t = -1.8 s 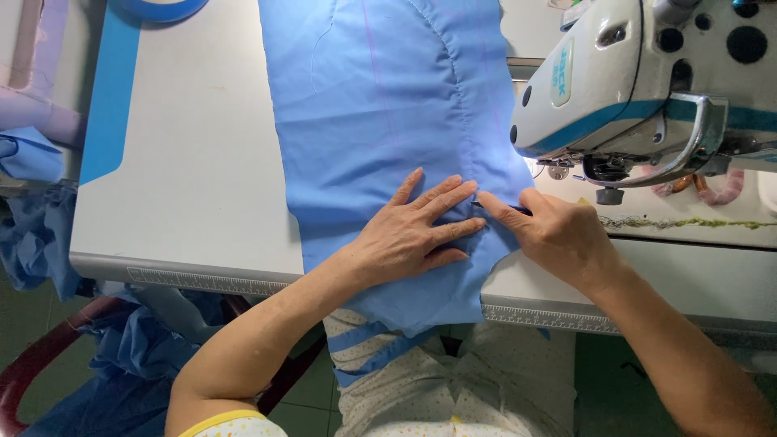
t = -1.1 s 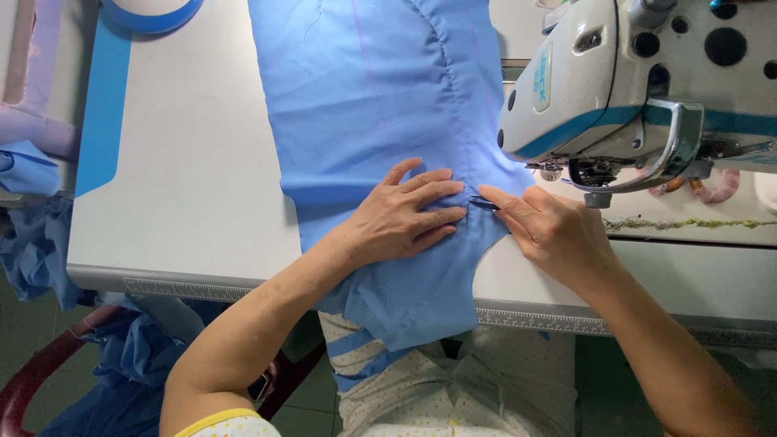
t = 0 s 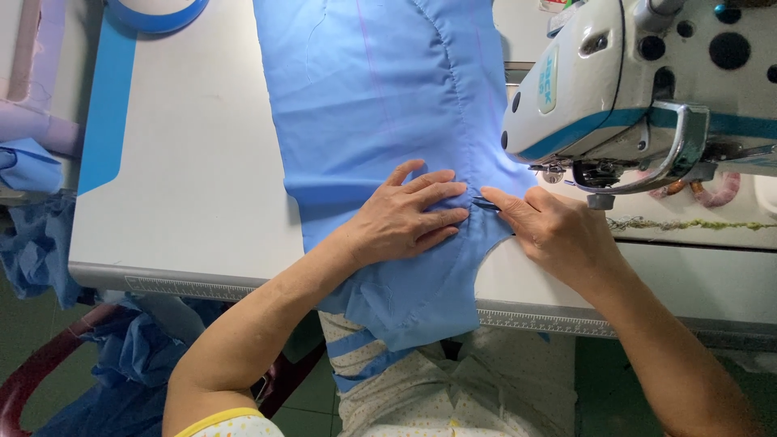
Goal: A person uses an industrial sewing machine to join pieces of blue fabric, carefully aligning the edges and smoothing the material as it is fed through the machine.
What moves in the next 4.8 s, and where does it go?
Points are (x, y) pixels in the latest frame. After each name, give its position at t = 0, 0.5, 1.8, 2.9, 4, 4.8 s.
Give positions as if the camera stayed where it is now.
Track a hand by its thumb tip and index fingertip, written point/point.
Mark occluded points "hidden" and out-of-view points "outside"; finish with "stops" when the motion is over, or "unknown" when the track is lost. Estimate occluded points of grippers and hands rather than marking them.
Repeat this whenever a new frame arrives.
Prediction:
black thread snips: (492, 205) (491, 205) (492, 205) (491, 199) (488, 189) (489, 188)
left hand: (458, 225)/(466, 216) (458, 225)/(468, 217) (458, 226)/(470, 217) (459, 218)/(468, 210) (457, 223)/(473, 209) (460, 219)/(468, 198)
right hand: (507, 214)/(487, 190) (505, 214)/(487, 191) (509, 211)/(489, 191) (518, 204)/(487, 190) (501, 196)/(481, 172) (504, 197)/(485, 170)

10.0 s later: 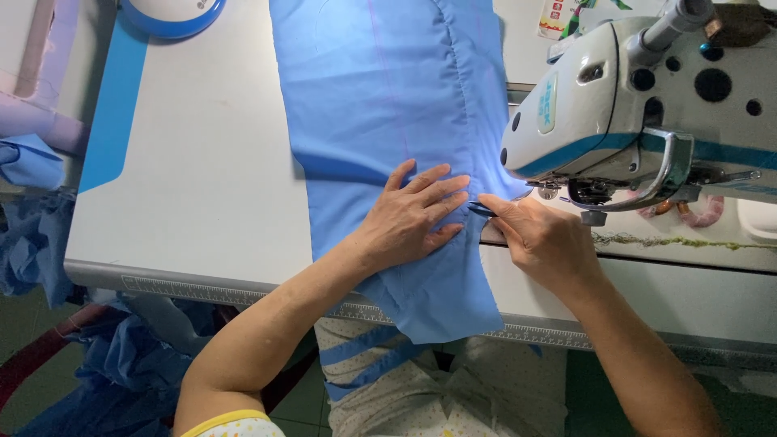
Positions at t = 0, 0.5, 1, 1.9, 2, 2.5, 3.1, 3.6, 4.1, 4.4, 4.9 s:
light blue fabric panel: (399, 160) (399, 159) (400, 160) (401, 141) stops
left hand: (460, 224)/(464, 198) (460, 225)/(464, 198) (460, 225)/(463, 199) (454, 231)/(463, 207) (453, 234)/(463, 210) (450, 227)/(452, 214) stops

